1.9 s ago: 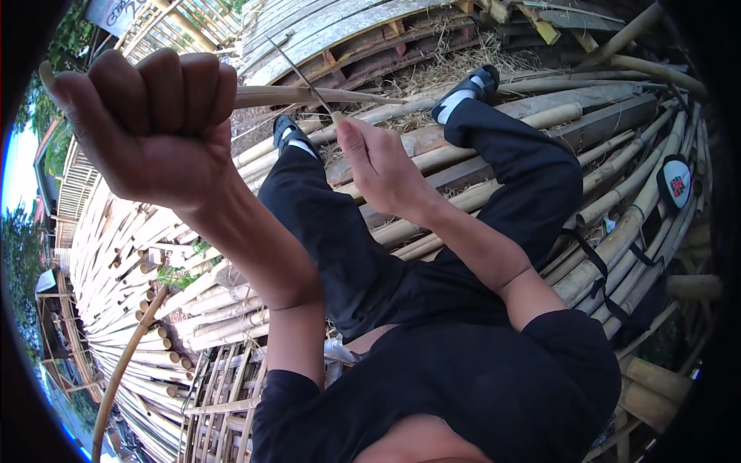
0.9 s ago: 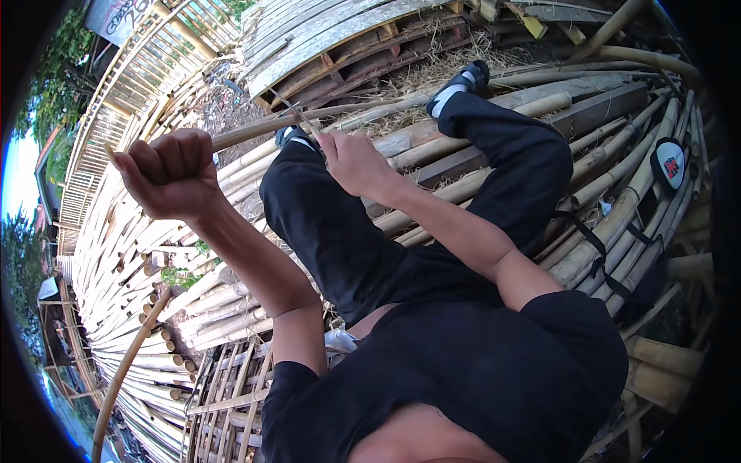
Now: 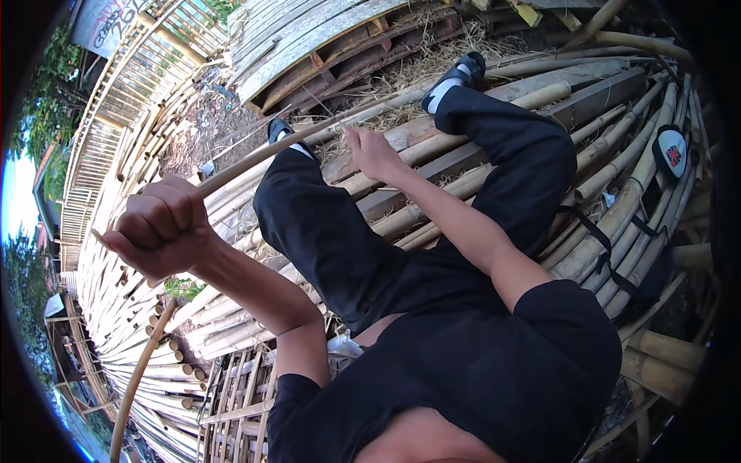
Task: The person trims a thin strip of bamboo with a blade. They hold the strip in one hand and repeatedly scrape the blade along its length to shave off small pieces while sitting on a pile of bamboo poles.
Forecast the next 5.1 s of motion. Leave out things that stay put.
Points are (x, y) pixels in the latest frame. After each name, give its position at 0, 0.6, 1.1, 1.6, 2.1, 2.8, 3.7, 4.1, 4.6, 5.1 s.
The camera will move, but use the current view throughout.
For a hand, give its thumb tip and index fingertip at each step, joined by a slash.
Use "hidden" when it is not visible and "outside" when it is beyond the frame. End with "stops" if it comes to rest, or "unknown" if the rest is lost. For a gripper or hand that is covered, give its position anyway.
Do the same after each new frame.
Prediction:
thin bamboo strip: (276, 147) (278, 146) (274, 149) (267, 175) (299, 189) (389, 139) (381, 147) (392, 146) stops
knife with black handle: (338, 120) (357, 112) (370, 117) (396, 145) (374, 120) (416, 85) (394, 157) (447, 57) (415, 124) (403, 136)
left hand: (100, 233)/(151, 236) (96, 235)/(143, 241) (99, 246)/(145, 251) (98, 321)/(135, 323) (148, 388)/(169, 387) (375, 185)/(368, 177) (380, 178)/(386, 195) (383, 188)/(388, 207) (382, 179)/(391, 195) (385, 179)/(390, 198)
right hand: (358, 125)/(362, 141) (364, 122)/(374, 141) (371, 124)/(376, 136) (392, 136)/(381, 157) (358, 114)/(351, 124) (396, 88)/(397, 98) (407, 161)/(419, 155) (449, 65)/(460, 73) (414, 137)/(434, 143) (413, 128)/(424, 131)

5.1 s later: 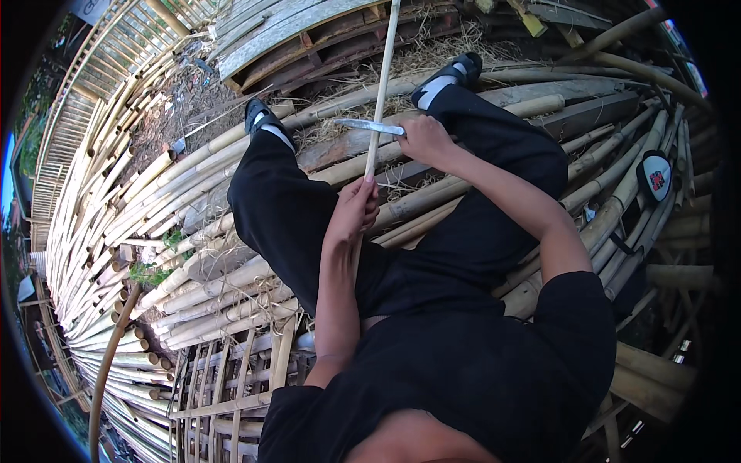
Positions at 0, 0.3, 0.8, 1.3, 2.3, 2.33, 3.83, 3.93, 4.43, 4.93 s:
thin bamboo strip: (375, 137) (374, 135) (367, 129) (360, 134) (347, 128) (345, 126) (350, 129) (347, 129) (358, 129) (346, 129)
knife with black handle: (388, 130) (391, 123) (401, 84) (375, 121) (368, 138) (366, 138) (370, 150) (368, 142) (405, 65) (361, 153)
left hand: (368, 175)/(372, 195) (369, 174)/(372, 196) (364, 173)/(367, 194) (359, 175)/(363, 194) (351, 170)/(356, 189) (347, 168)/(352, 186) (356, 173)/(362, 181) (354, 172)/(359, 179) (345, 176)/(348, 185) (351, 172)/(356, 179)
right hand: (400, 123)/(410, 127) (403, 116)/(411, 118) (405, 105)/(415, 107) (388, 119)/(395, 118) (375, 151)/(379, 147) (373, 147)/(377, 144) (374, 147)/(385, 150) (374, 142)/(382, 145) (382, 91)/(388, 94) (372, 153)/(379, 153)

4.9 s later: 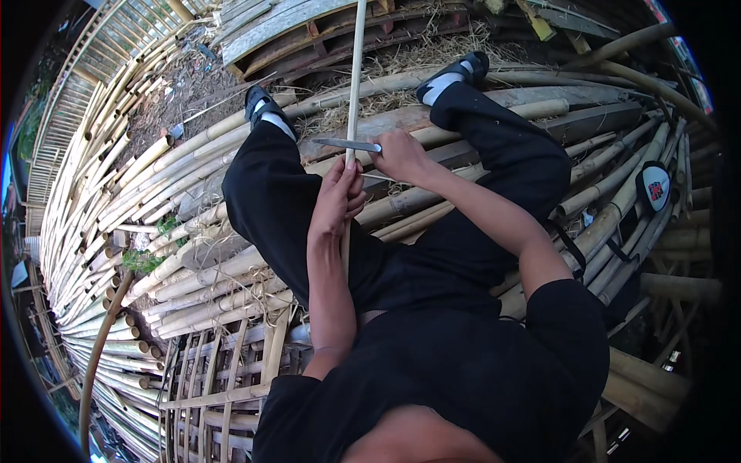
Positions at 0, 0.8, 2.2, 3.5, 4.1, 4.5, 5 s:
thin bamboo strip: (352, 120) (359, 124) (353, 119) (370, 121) (363, 120) (366, 121) (365, 115)
knife with black handle: (365, 146) (379, 112) (369, 107) (391, 81) (382, 115) (373, 121) (390, 61)
left hand: (354, 164)/(359, 172) (359, 166)/(361, 176) (350, 163)/(359, 179) (363, 168)/(368, 186) stops
right hand: (376, 146)/(382, 146) (384, 124)/(392, 120) (381, 115)/(388, 111) (404, 90)/(413, 88) (394, 123)/(402, 119) (388, 109)/(397, 104) (404, 80)/(411, 79)

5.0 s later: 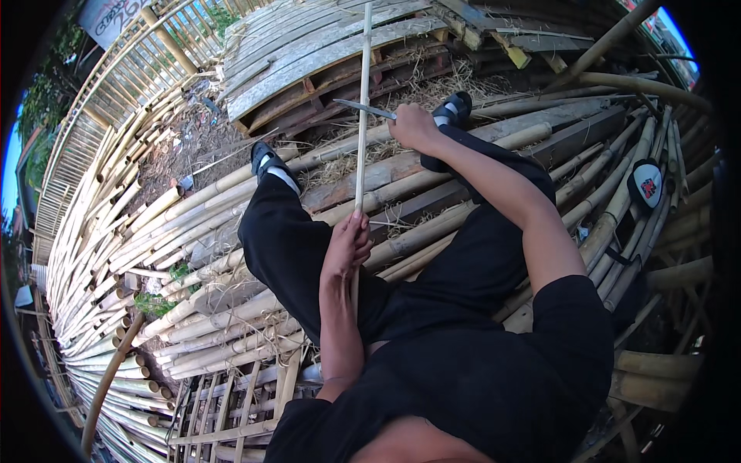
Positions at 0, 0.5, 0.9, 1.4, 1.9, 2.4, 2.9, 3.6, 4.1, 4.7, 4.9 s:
thin bamboo strip: (361, 166) (370, 172) (368, 170) (375, 177) (368, 179) (389, 201) (373, 236) (377, 238) (370, 236) stops
knife with black handle: (381, 112) (399, 105) (397, 125) (427, 49) (399, 134) (407, 153) (381, 206) (382, 246) (376, 218) (368, 220) (369, 221)
left hand: (361, 210)/(366, 226) (362, 217)/(367, 233) (363, 214)/(368, 231) (367, 221)/(371, 238) (363, 220)/(375, 230) (380, 260)/(386, 259) (372, 267)/(378, 271) (376, 263)/(380, 268) (373, 264)/(369, 267) (229, 216)/(221, 224) (227, 171)/(221, 177)
right hand: (395, 129)/(402, 127) (411, 107)/(419, 106) (410, 140)/(421, 137) (432, 66)/(442, 69) (388, 143)/(393, 164) (391, 160)/(396, 180) (381, 212)/(395, 220) (390, 245)/(402, 242) (362, 231)/(373, 239) stops

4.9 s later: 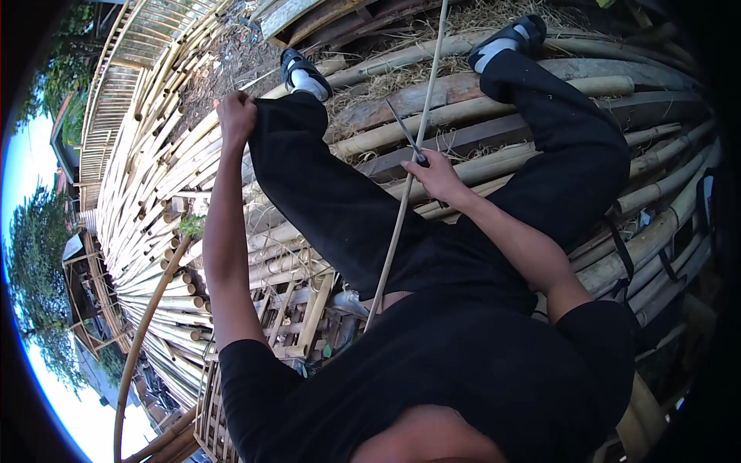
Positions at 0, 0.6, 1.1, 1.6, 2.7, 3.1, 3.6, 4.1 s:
thin bamboo strip: (413, 164) (415, 164) (424, 152) (411, 168) (416, 148) (412, 142) stops
knife with black handle: (415, 148) (413, 158) (417, 159) (406, 168) (418, 130) (420, 160) (423, 154) (419, 149)
left hand: (254, 97)/(248, 104) (269, 93)/(263, 106) (272, 102)/(271, 113) (260, 111)/(260, 126) (416, 174)/(421, 183) (415, 169)/(421, 179) stops
right hand: (404, 165)/(415, 172) (406, 173)/(418, 181) (406, 178)/(416, 185) (403, 182)/(416, 190) (417, 141)/(431, 152) (432, 167)/(448, 168) (432, 150)/(450, 149) (428, 147)/(448, 145)

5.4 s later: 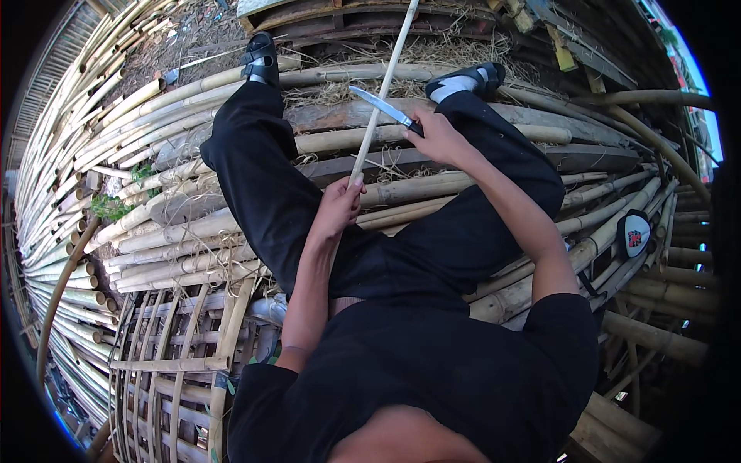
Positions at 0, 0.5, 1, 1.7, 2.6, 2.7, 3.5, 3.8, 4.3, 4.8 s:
knife with black handle: (399, 117) (377, 156) (401, 111) (401, 112) (380, 141) (380, 140) (389, 123) (381, 122) (377, 141) (403, 92)
right hand: (403, 127)/(414, 124) (397, 162)/(406, 156) (407, 130)/(416, 127) (404, 129)/(412, 131) (398, 147)/(406, 140) (396, 147)/(403, 140) (403, 128)/(410, 127) (394, 134)/(402, 134) (397, 133)/(407, 135) (404, 110)/(413, 119)

